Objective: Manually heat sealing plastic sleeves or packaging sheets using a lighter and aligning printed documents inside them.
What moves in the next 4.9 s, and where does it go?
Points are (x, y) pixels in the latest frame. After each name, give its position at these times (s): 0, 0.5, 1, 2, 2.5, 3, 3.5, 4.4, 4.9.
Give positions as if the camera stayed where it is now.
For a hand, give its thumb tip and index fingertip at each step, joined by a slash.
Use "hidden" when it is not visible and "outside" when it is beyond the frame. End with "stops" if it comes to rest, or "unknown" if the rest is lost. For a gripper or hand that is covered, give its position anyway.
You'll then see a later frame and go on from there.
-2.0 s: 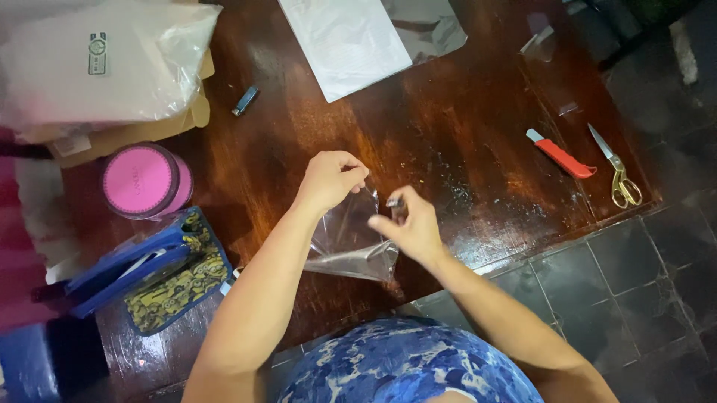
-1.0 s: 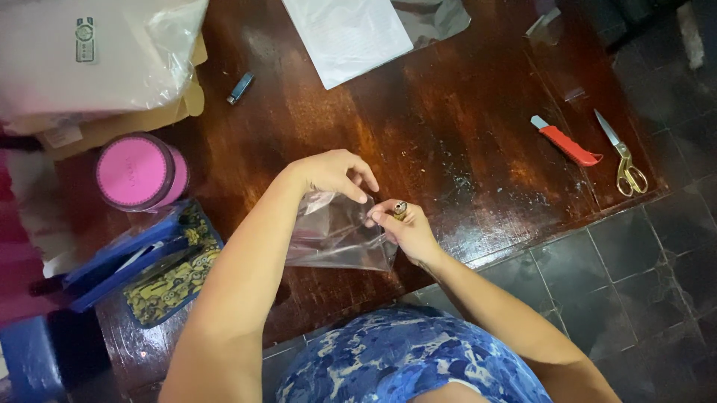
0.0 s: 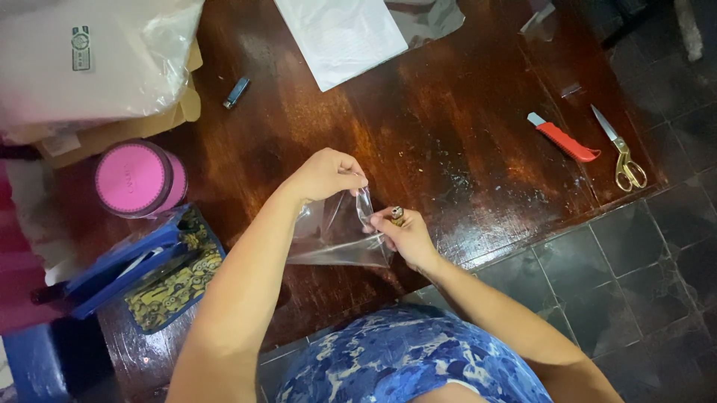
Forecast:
clear plastic sleeve: (336, 232) (338, 231) (345, 232) (345, 233) (343, 233) (345, 230) (343, 226) (383, 203) (332, 221)
yellow lighter: (395, 217) (393, 213) (400, 212) (382, 195) (384, 215) (387, 196) (403, 192) (434, 183) (434, 183)
left hand: (362, 184)/(362, 185) (360, 184)/(357, 184) (367, 191)/(364, 186) (366, 182)/(363, 183) (365, 182)/(362, 184) (366, 177)/(365, 177) (370, 171)/(365, 173) (388, 170)/(384, 172) (354, 163)/(350, 162)
right hand: (375, 220)/(370, 222) (372, 214)/(370, 214) (378, 216)/(377, 216) (387, 182)/(384, 200) (390, 202)/(388, 219) (392, 183)/(383, 195) (421, 185)/(424, 190) (294, 288)/(262, 227) (368, 202)/(373, 203)

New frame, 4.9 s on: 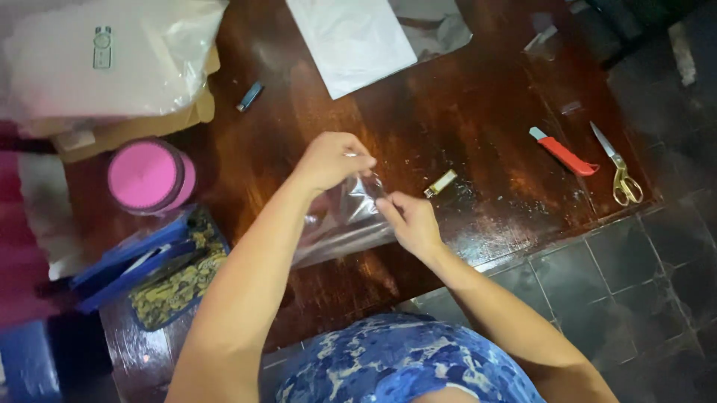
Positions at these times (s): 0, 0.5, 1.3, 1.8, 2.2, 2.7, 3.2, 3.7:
clear plastic sleeve: (345, 221) (359, 199) (317, 180) (323, 180) (331, 182) (338, 184) (321, 176) (318, 183)
yellow lighter: (441, 184) (441, 184) (441, 184) (441, 184) (441, 184) (449, 183) (457, 182) hidden
left hand: (371, 165)/(367, 165) (285, 120)/(289, 119) (351, 204)/(327, 172) (358, 231)/(337, 192) (361, 235)/(339, 195) (361, 237)/(339, 197) (358, 235)/(340, 199) (389, 253)/(371, 215)
right hand: (380, 204)/(385, 206) (465, 229)/(459, 227) (405, 202)/(411, 202) (337, 202)/(341, 156) (354, 183)/(366, 135) (382, 166)/(395, 124) (462, 195)/(464, 181) (417, 152)/(421, 129)

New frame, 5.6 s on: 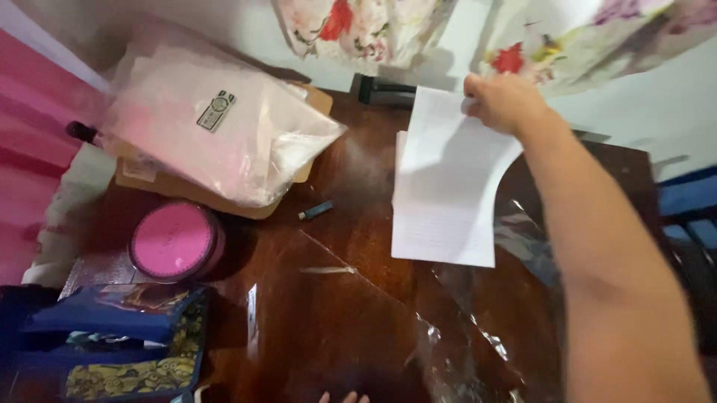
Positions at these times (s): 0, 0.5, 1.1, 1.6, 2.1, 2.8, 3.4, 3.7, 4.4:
clear plastic sleeve: (334, 319) (351, 297) (365, 309) (366, 314) (368, 314) (361, 332) (364, 320) (347, 271) (360, 272)
printed paper sheets: (454, 179) (649, 390) outside outside outside outside outside outside outside
right hand: (471, 107)/(477, 91) outside outside outside outside outside outside outside outside

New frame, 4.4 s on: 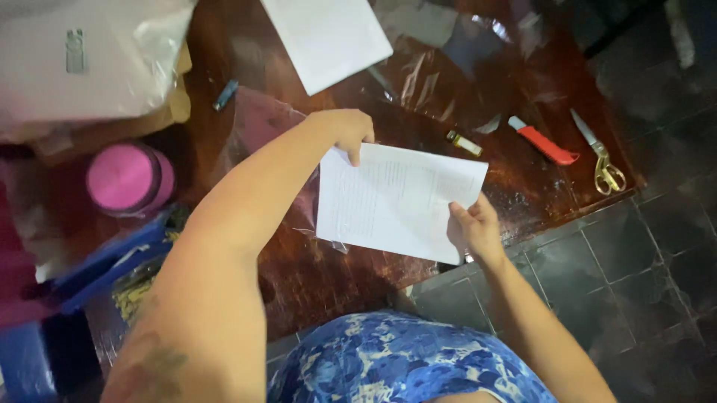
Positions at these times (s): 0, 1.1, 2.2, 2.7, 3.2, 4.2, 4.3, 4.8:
clear plastic sleeve: (274, 151) (268, 155) (330, 109) (323, 122) (355, 179) (343, 212) (351, 210) (334, 222)
printed paper sheets: (400, 201) (457, 27) outside (326, 17) (361, 142) (355, 178) (362, 172) (363, 176)
left hand: (352, 164)/(365, 151) (304, 84)/(269, 65) outside outside (289, 131)/(283, 111) (298, 143)/(302, 141) (300, 145)/(303, 143) (325, 221)/(313, 136)
right hand: (455, 204)/(456, 189) outside (539, 16)/(544, 17) outside (470, 126)/(480, 84) (430, 194)/(425, 133) (449, 158)/(424, 119) (372, 149)/(378, 134)

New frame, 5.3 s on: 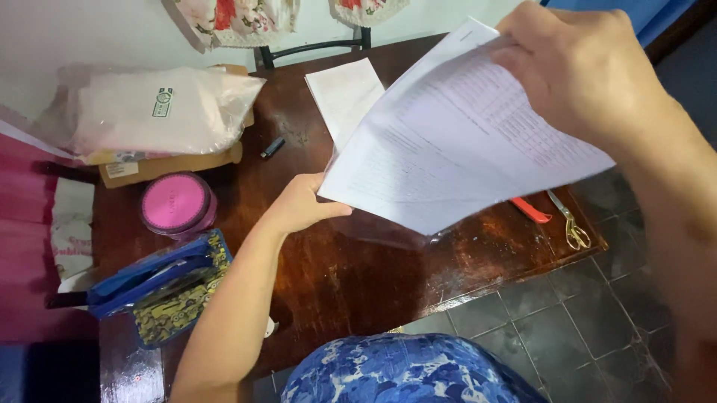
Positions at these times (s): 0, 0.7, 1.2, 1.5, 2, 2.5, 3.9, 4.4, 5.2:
clear plastic sleeve: (387, 207) (386, 194) (395, 193) (423, 162) (424, 147) (413, 135) (391, 109) (398, 148) (353, 195)
printed paper sheets: (459, 140) (453, 157) (412, 185) (435, 162) (426, 159) (411, 150) (402, 120) (406, 154) (357, 193)
left hand: (347, 212)/(350, 191) (389, 151)/(390, 126) (426, 144)/(418, 126) (438, 133)/(431, 133) (414, 86)/(431, 79) (352, 77)/(372, 79) (357, 161)/(352, 147) (340, 165)/(343, 153) (303, 217)/(304, 208)
right hand: (494, 58)/(509, 42) (493, 80)/(505, 67) (452, 149)/(462, 134) (501, 153)/(514, 148) (513, 143)/(526, 141) (536, 131)/(543, 113) unknown

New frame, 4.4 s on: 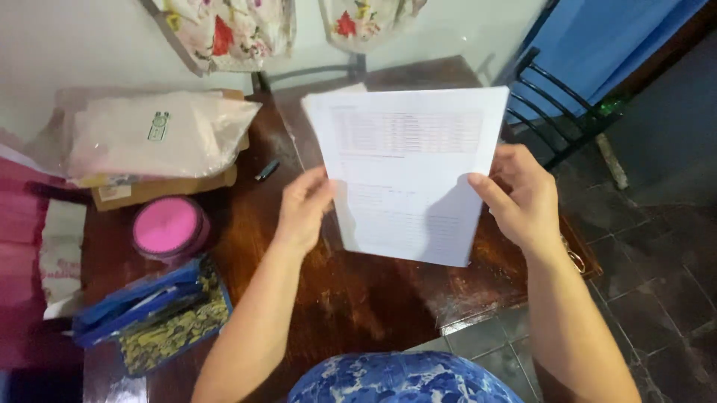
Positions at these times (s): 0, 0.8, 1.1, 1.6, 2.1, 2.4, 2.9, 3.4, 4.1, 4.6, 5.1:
clear plastic sleeve: (398, 168) (353, 213) (352, 255) (355, 248) stops
printed paper sheets: (406, 174) (357, 211) (356, 252) (358, 246) stops
round pink tin: (176, 234) (176, 234) (176, 234) (176, 234) (176, 234) (174, 223) (247, 231) (287, 331) (271, 253) (251, 237) (251, 237)
round pink tin lid: (167, 226) (167, 226) (167, 226) (167, 226) (167, 226) (164, 215) (235, 215) (266, 303) (412, 222) (438, 246) (431, 241)
left hand: (339, 184)/(342, 171) (301, 235)/(302, 226) (311, 318)/(318, 304) (313, 313)/(312, 308) (256, 254)/(237, 251) (170, 208)/(118, 221) (250, 221)/(244, 200) (291, 296)/(310, 299) (252, 229)/(255, 225) (224, 217)/(225, 219) (251, 221)/(254, 220)
right hand: (473, 173)/(481, 156) (422, 223)/(416, 222) (411, 297)/(401, 286) (413, 298)/(416, 297) (414, 288)/(424, 287) (378, 285)/(382, 279) (263, 247)/(287, 234) (282, 300)/(295, 295) (452, 255)/(453, 247) (456, 282)/(451, 273) (452, 281)/(446, 270)

